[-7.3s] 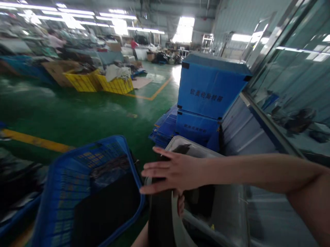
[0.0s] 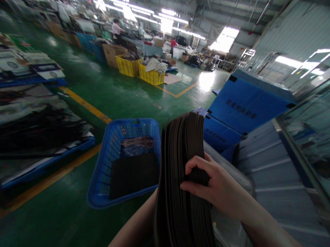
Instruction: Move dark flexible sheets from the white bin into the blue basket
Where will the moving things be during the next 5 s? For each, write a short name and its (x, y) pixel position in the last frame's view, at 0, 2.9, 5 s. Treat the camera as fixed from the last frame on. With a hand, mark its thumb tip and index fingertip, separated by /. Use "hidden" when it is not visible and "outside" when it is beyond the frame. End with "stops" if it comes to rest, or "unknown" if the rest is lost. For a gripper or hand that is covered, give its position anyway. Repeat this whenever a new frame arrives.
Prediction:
stack of dark rectangular sheets: (183, 182) (189, 176) (221, 158)
right hand: (184, 185)/(189, 178) (186, 182)/(187, 173) (238, 149)/(231, 136)

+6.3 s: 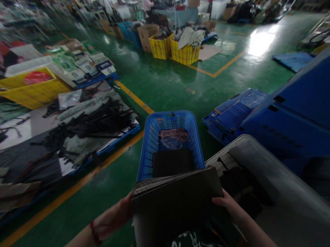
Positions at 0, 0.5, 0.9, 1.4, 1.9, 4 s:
stack of dark rectangular sheets: (178, 206) (171, 176) (171, 177) (171, 183) (174, 177) hidden
left hand: (125, 199)/(143, 191) (153, 184)/(150, 172) (157, 184)/(153, 173) (159, 180)/(158, 176) (174, 177)/(172, 169) unknown
right hand: (213, 200)/(208, 186) (192, 184)/(193, 170) (188, 181)/(190, 170) unknown

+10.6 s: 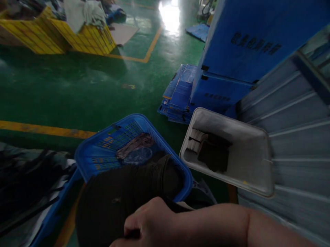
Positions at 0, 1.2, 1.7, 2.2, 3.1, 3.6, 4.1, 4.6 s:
bundle of dark shaped fabric pieces: (124, 199) (239, 140) (222, 148) (209, 151) (212, 154) (211, 152) stops
right hand: outside/(132, 244) (237, 143)/(242, 148) (219, 148)/(220, 151) (210, 152)/(209, 150) (214, 152)/(224, 153) (214, 151)/(221, 153) (214, 150)/(217, 149) (213, 151)/(219, 151)

